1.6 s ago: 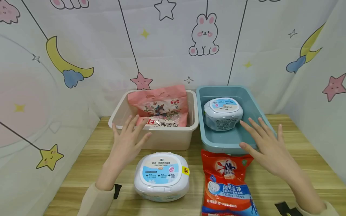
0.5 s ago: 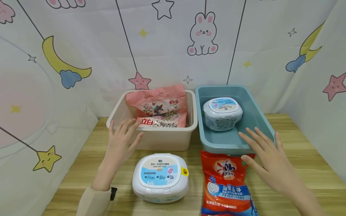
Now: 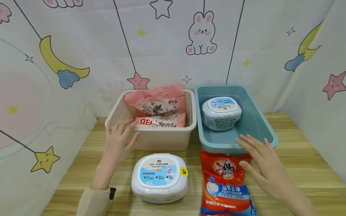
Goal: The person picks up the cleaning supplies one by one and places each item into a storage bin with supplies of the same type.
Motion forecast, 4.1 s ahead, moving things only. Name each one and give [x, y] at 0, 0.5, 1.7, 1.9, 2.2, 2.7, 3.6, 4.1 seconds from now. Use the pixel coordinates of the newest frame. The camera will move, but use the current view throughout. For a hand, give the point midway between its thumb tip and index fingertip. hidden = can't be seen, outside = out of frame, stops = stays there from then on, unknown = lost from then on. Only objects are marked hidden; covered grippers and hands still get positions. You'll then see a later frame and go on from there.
right hand: [233, 152] [233, 156] [229, 174] [228, 175] [226, 178] [224, 189] [223, 199] [221, 201]

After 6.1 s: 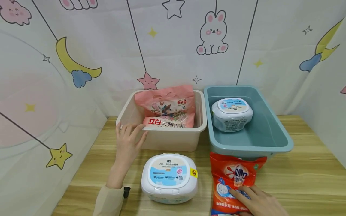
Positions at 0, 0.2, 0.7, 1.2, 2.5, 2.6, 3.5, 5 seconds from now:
red OMO detergent bag: [237, 187] [237, 187] [239, 188] [240, 187] [245, 187] [245, 187] [249, 186] [250, 169]
right hand: [227, 204] [227, 204] [228, 205] [229, 204] [234, 208] [235, 208] [241, 215] [243, 193]

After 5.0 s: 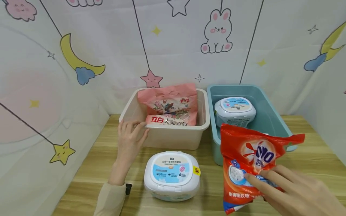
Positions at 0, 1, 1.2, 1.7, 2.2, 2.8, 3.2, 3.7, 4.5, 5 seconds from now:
red OMO detergent bag: [254, 167] [241, 149] [236, 142] [230, 127] [221, 114] [212, 103] [206, 97] [196, 93] [188, 97] [186, 102]
right hand: [247, 191] [236, 165] [231, 158] [224, 141] [212, 127] [205, 112] [199, 105] [188, 100] [181, 102] [178, 105]

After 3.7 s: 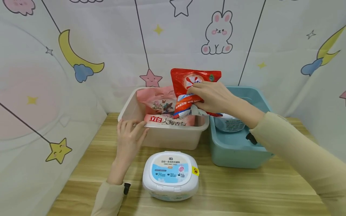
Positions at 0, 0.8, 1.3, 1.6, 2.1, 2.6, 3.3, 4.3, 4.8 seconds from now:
red OMO detergent bag: [196, 94] [188, 98] [186, 102] [186, 105] [185, 107] [184, 109] [183, 113] stops
right hand: [188, 101] [181, 102] [178, 105] [177, 108] [176, 110] [175, 113] [175, 121] [178, 119] [183, 116]

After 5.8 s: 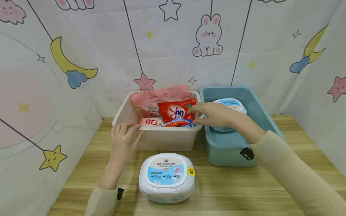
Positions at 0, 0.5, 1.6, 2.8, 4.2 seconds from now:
left hand: [140, 130] [139, 130] [145, 131] [156, 145] [169, 158]
right hand: [187, 119] [194, 119] [211, 122] [237, 131] [260, 132]

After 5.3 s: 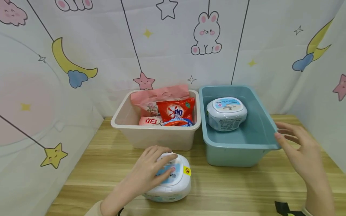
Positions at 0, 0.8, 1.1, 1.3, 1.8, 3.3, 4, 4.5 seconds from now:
left hand: [173, 163] [176, 169] [178, 170] [179, 172] [179, 177] [171, 177] stops

